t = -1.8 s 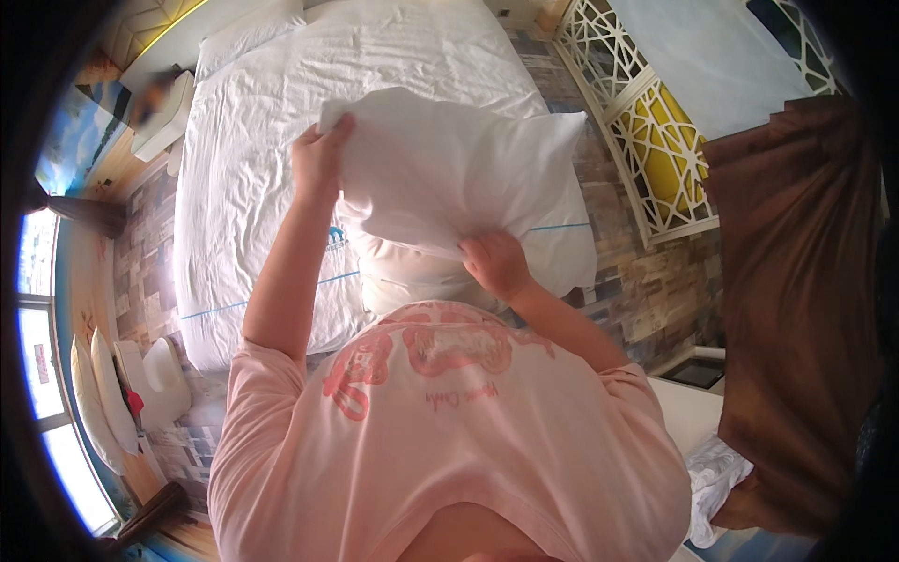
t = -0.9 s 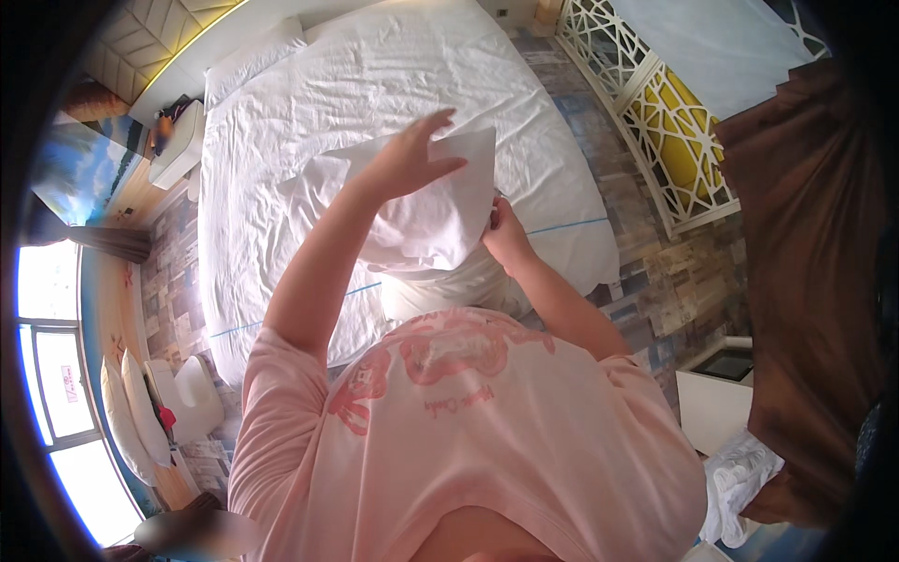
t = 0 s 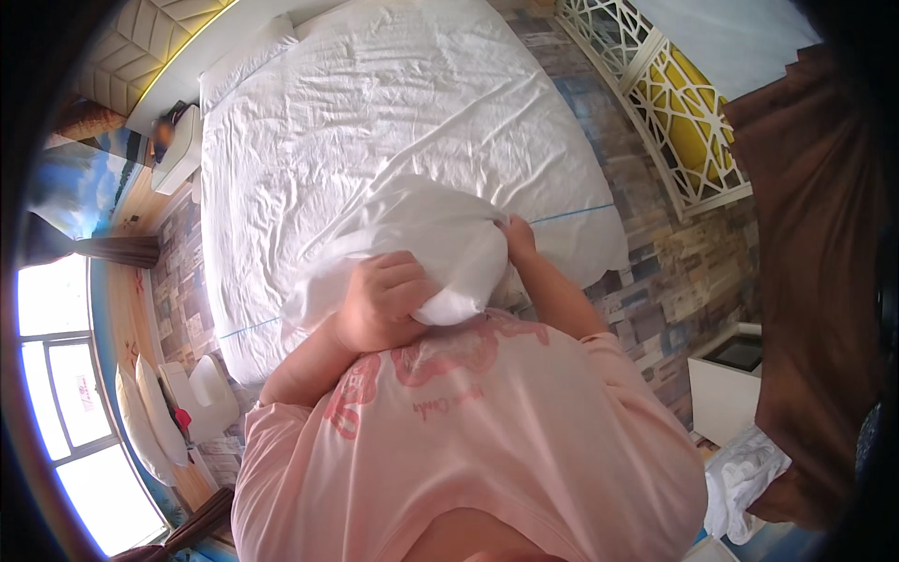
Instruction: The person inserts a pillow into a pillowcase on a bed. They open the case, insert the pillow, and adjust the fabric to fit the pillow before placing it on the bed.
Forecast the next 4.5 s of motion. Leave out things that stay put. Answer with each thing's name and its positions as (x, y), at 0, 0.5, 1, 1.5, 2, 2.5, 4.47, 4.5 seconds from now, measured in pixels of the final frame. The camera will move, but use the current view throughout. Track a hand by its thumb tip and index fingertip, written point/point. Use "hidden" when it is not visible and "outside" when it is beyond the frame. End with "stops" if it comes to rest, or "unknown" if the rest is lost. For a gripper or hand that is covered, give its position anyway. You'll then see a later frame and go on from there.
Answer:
white pillowcase: (428, 236) (428, 245) (422, 276) (393, 281) (418, 215) (460, 204) (413, 220) (409, 217)
cream pillow: (435, 267) (427, 273) (423, 291) (380, 301) (357, 306) (394, 299) (382, 299) (378, 297)
left hand: (437, 310)/(432, 291) (421, 333)/(429, 270) (345, 347)/(345, 337) (359, 288)/(346, 270) (359, 246)/(362, 235) (399, 243)/(401, 238) (376, 276)/(380, 254) (375, 276)/(379, 254)
right hand: (487, 223)/(501, 223) (418, 205)/(417, 190) (427, 207)/(434, 199) (381, 274)/(354, 254) (418, 253)/(399, 244) (429, 259)/(412, 248) (365, 197)/(332, 176) (364, 193)/(334, 168)

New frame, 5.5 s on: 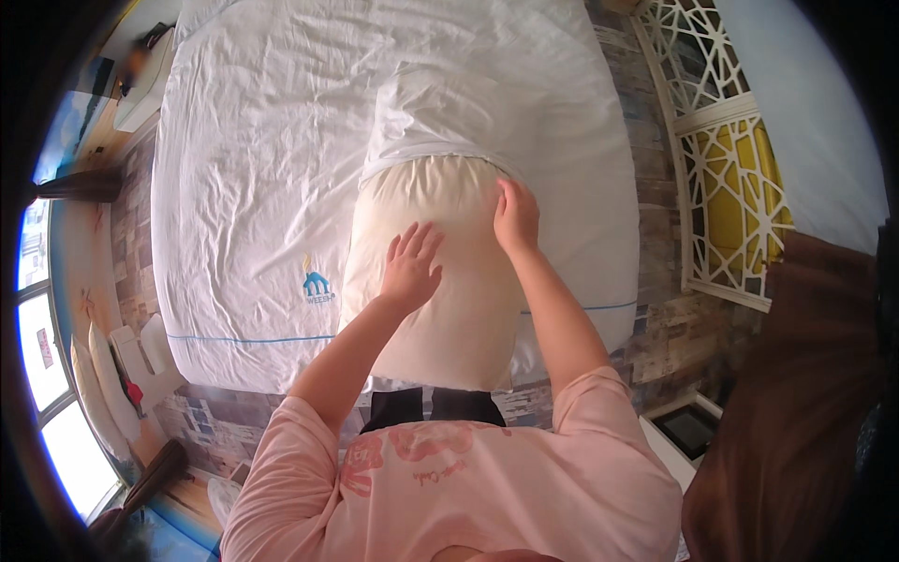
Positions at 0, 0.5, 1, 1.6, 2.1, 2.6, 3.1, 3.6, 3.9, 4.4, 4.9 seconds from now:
white pillowcase: (438, 119) (457, 140) (454, 121) (458, 158) (415, 219) (405, 214) (406, 233) (405, 228) (406, 246) (412, 241) (412, 236)
cream pillow: (435, 239) (438, 242) (445, 233) (442, 249) (425, 278) (417, 278) (415, 288) (413, 289) (415, 290) (420, 291) (422, 295)
left hand: (437, 270)/(440, 235) (460, 258)/(461, 228) (429, 180)/(430, 161) (356, 223)/(360, 213) (357, 330)/(362, 321) (350, 290)/(338, 283) (342, 323)/(331, 313) (377, 339)/(373, 330) (378, 367)/(380, 357) (376, 364)/(372, 358) (368, 347)/(367, 340)
right hand: (500, 199)/(499, 182) (485, 230)/(481, 216) (490, 167)/(497, 164) (515, 244)/(514, 233) (497, 278)/(498, 269) (492, 255)/(496, 247) (494, 305)/(496, 300) (477, 296)/(482, 280) (475, 322)/(471, 310) (498, 289)/(499, 273) (489, 303)/(495, 293)

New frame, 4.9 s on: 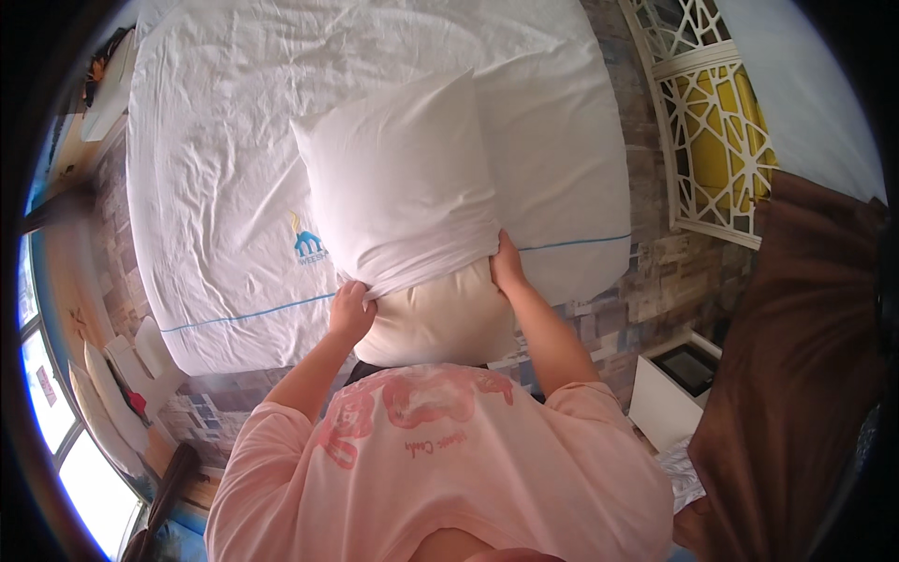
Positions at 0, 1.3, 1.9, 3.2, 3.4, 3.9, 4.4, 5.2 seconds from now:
white pillowcase: (403, 180) (378, 137) (361, 220) (340, 225) (343, 213) (374, 187) (406, 181) (392, 216)
cream pillow: (419, 239) (389, 251) (367, 262) (361, 274) (367, 273) (399, 282) (405, 251) (390, 279)
left hand: (368, 299)/(365, 292) (346, 260)/(332, 251) (325, 289)/(324, 277) (348, 354)/(354, 343) (332, 325)/(344, 312) (288, 277)/(295, 265) (400, 303)/(407, 265) (373, 336)/(370, 334)
right hand: (487, 239)/(492, 230) (435, 224)/(431, 222) (423, 382)/(423, 380) (412, 254)/(421, 235) (424, 242)/(433, 228) (429, 271)/(429, 244) (460, 270)/(478, 259) (375, 332)/(385, 325)

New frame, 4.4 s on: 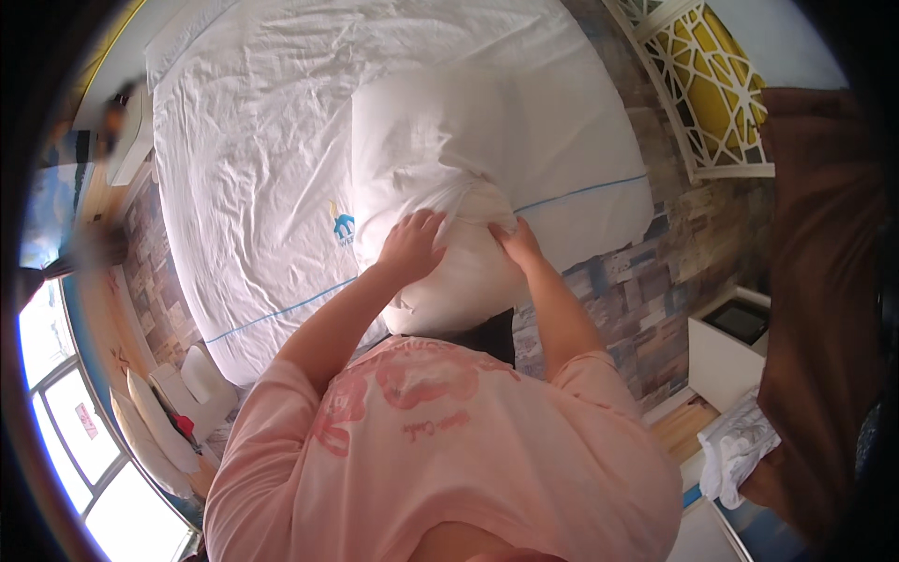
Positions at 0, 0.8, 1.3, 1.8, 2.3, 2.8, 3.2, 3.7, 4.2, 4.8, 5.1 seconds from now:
white pillowcase: (428, 148) (420, 167) (421, 187) (434, 187) (375, 127) (370, 172) (344, 194) (336, 224) (312, 210) (342, 192) (322, 198)
cream pillow: (438, 211) (426, 226) (419, 216) (435, 206) (388, 231) (414, 265) (429, 298) (413, 304) (385, 287) (405, 281) (398, 283)
left hand: (439, 251)/(440, 213) (416, 278)/(413, 280) (409, 297)/(405, 276) (404, 304)/(409, 286) (302, 239)/(297, 219) (300, 246)/(290, 227) (269, 236)/(287, 226) (292, 184)/(309, 213) (281, 187)/(281, 189) (307, 238)/(300, 227) (263, 234)/(278, 245)
right hand: (493, 225)/(509, 218) (418, 283)/(427, 277) (438, 312)/(440, 300) (462, 288)/(463, 280) (393, 167)/(398, 140) (495, 166)/(494, 150) (473, 123)/(455, 138) (370, 247)/(372, 211) (353, 202)/(359, 181) (356, 130)/(350, 121) (387, 142)/(370, 114)

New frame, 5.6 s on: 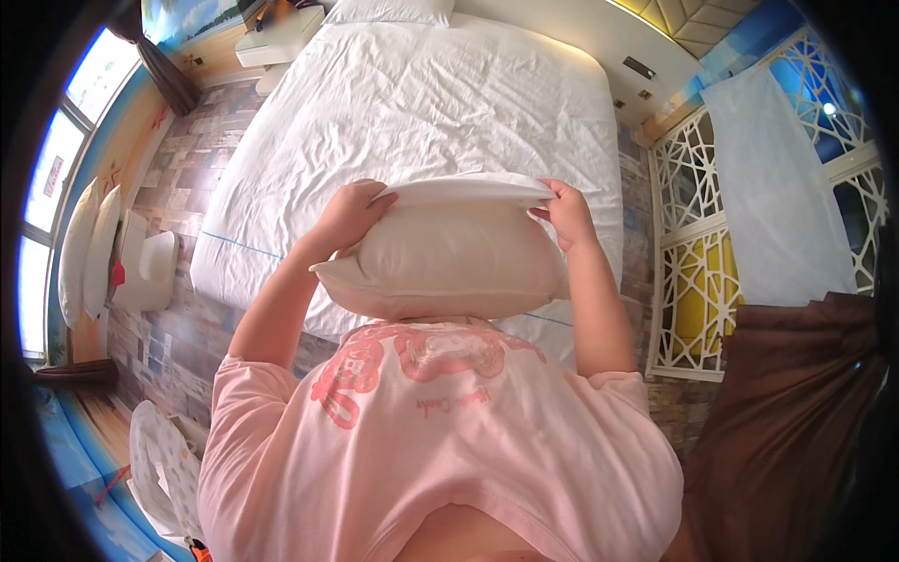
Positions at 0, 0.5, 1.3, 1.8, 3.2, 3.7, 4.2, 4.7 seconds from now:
white pillowcase: (464, 190) (468, 213) (457, 242) (461, 260) (505, 151) (452, 273) (477, 277) (484, 279)
cream pillow: (442, 260) (453, 273) (440, 295) (449, 293) (500, 211) (505, 198) (490, 203) (493, 203)
left hand: (394, 196)/(384, 202) (403, 235)/(394, 234) (343, 270)/(345, 258) (336, 273)/(341, 269) (423, 156)/(425, 160) (431, 136)/(431, 142) (397, 150)/(395, 157) (383, 167)/(342, 133)
right hand: (537, 196)/(528, 187) (551, 237)/(551, 236) (526, 314)/(532, 287) (542, 327)/(538, 321) (485, 273)/(483, 268) (471, 287)/(478, 286) (559, 284)/(560, 278) (549, 268)/(554, 265)

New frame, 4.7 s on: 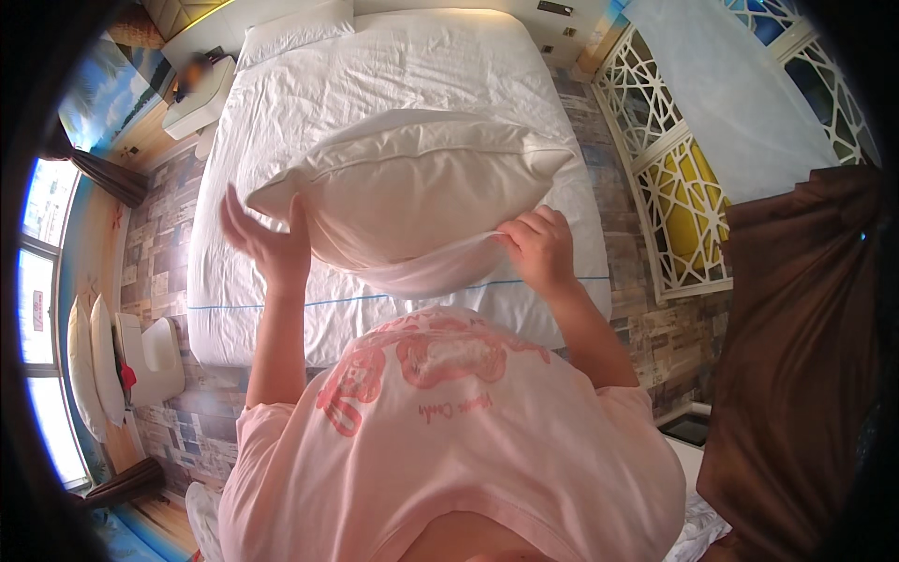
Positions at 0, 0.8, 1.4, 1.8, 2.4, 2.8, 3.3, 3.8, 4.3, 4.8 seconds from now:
white pillowcase: (435, 270) (411, 269) (421, 298) (418, 311) (424, 208) (438, 210) (409, 212) (419, 210) (445, 209) (465, 214)
cream pillow: (419, 194) (395, 194) (412, 213) (392, 235) (364, 267) (359, 267) (357, 271) (360, 267) (350, 263) (350, 248)
left hand: (306, 199)/(257, 185) (318, 263)/(315, 261) (287, 282)/(284, 289) (479, 247)/(497, 162) (462, 301)/(455, 288) (449, 289)/(431, 281) (464, 292)/(445, 286) (466, 287)/(447, 280) (441, 253)/(431, 247) (426, 209)/(426, 208)
right hand: (501, 236)/(505, 231) (498, 224)/(503, 221) (541, 260)/(540, 253) (493, 297)/(489, 288) (474, 230)/(478, 221) (480, 200)/(489, 192) (459, 235)/(464, 238) (458, 220)/(459, 225) (452, 249)/(462, 240) (447, 266)/(447, 262)

